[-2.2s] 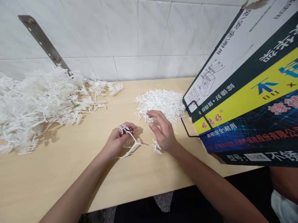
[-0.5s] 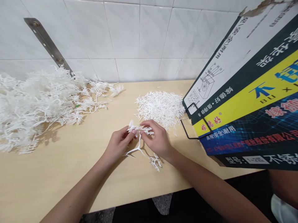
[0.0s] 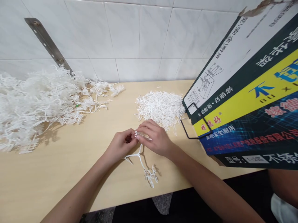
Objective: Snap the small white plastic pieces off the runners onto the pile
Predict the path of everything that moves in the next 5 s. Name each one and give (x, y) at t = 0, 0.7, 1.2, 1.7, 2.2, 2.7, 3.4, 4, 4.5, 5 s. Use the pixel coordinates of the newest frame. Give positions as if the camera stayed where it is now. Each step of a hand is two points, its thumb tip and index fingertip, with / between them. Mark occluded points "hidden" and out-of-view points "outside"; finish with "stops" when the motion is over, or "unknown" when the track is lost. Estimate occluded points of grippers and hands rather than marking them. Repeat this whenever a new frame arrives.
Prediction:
white plastic branched runner: (140, 154) (137, 157) (137, 156) (138, 159) (133, 158) (136, 156) (136, 168) (135, 166) (135, 159) (136, 156)
left hand: (138, 138)/(135, 142) (136, 139)/(138, 143) (137, 138)/(136, 144) (138, 141)/(135, 147) (134, 141)/(134, 146) (136, 138)/(136, 140) (143, 145)/(139, 152) (140, 142)/(136, 150) (137, 134)/(136, 141) (137, 133)/(136, 139)
right hand: (138, 136)/(135, 134) (141, 129)/(148, 137) unknown

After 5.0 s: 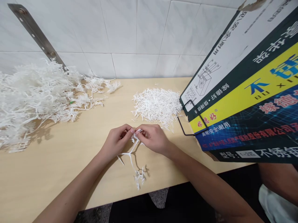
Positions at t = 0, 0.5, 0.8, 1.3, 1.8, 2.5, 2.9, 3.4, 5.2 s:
left hand: (134, 130)/(133, 136) (135, 132)/(127, 142) (135, 135)/(126, 145) (134, 134)/(130, 143) (132, 132)/(127, 141) (132, 134)/(129, 140) (132, 130)/(131, 136) (135, 133)/(136, 135) unknown
right hand: (137, 132)/(136, 135) (136, 130)/(133, 132) (136, 134)/(136, 137) (147, 118)/(145, 113) (134, 133)/(130, 133) (134, 133)/(137, 138) (136, 128)/(136, 134) (133, 133)/(134, 132) (129, 146)/(122, 132)

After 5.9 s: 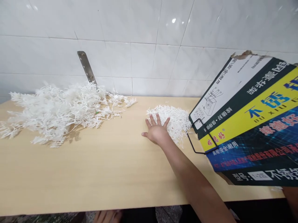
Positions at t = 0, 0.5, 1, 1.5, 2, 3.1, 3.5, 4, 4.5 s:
white plastic runner with dense sprigs: (121, 100) (121, 100) (125, 101) (136, 123) (127, 145) (126, 162) (126, 167) (126, 171) (124, 173)
right hand: (142, 132)/(146, 120) (139, 138)/(138, 139) (143, 133)/(139, 134) (144, 129)/(142, 124) (140, 146)/(138, 149) (149, 140)/(143, 137) (147, 140)/(148, 145) (146, 143)/(146, 139) (145, 145)/(145, 145)

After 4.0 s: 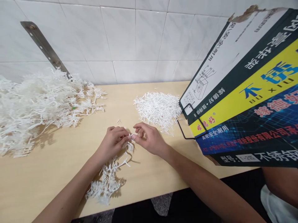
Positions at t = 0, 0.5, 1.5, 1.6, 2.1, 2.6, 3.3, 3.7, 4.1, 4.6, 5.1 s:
white plastic runner with dense sprigs: (114, 168) (112, 171) (111, 172) (112, 171) (113, 175) (111, 183) (113, 175) (110, 179) (114, 174) (117, 174) (124, 175)
left hand: (131, 136)/(130, 141) (132, 138)/(131, 143) (133, 139)/(133, 143) (134, 140)/(134, 145) (136, 147)/(136, 151) (136, 155)/(132, 161) (134, 141)/(131, 147) (131, 143)/(129, 148) (129, 137)/(129, 141) (135, 136)/(134, 137) (136, 136)/(135, 142)
right hand: (133, 137)/(133, 132) (132, 139)/(132, 139) (132, 140)/(138, 143) (133, 140)/(138, 145) (134, 143)/(142, 148) (142, 144)/(152, 147) (132, 139)/(135, 143) (141, 127)/(141, 130) (135, 138)/(135, 141) (137, 135)/(133, 134) (137, 135)/(131, 131)

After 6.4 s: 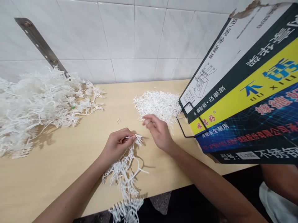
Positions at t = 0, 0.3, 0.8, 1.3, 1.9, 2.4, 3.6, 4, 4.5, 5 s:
white plastic runner with dense sprigs: (125, 173) (125, 175) (123, 175) (126, 175) (127, 172) (127, 177) (131, 175) (132, 176) (136, 170) (136, 171)
left hand: (136, 136)/(135, 142) (133, 140)/(135, 143) (137, 142)/(137, 146) (137, 139)/(138, 143) (133, 132)/(133, 134) (139, 142)/(139, 145) (137, 135)/(134, 131) (140, 142)/(137, 137) (138, 133)/(136, 129) (136, 134)/(135, 129)
right hand: (145, 122)/(143, 119) (136, 135)/(136, 141) (151, 117)/(148, 115) (137, 130)/(139, 139) (137, 131)/(137, 134) (136, 139)/(144, 146) (136, 130)/(135, 134) (138, 139)/(145, 144) (139, 125)/(140, 116) (136, 134)/(139, 140)

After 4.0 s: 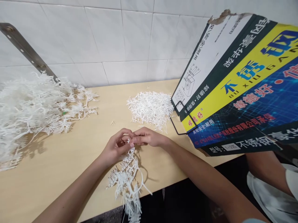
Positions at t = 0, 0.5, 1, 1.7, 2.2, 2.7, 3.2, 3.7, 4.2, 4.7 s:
white plastic runner with dense sprigs: (128, 177) (132, 170) (132, 171) (133, 166) (132, 169) (131, 175) (129, 174) (131, 172) (131, 173) (131, 178)
left hand: (134, 143)/(131, 138) (132, 134)/(130, 131) (130, 135)/(128, 130) (128, 130)/(126, 128) (134, 135)/(129, 139) (131, 139)/(128, 144) (129, 140)/(123, 147) (131, 135)/(125, 144) (130, 139)/(122, 147) (131, 145)/(125, 152)
right hand: (132, 139)/(139, 144) (133, 126)/(134, 117) (130, 135)/(134, 141) (133, 128)/(135, 135) (131, 130)/(130, 133) (131, 135)/(134, 139) (140, 125)/(140, 131) (135, 127)/(131, 130) (129, 136)/(133, 141) (131, 144)/(136, 146)

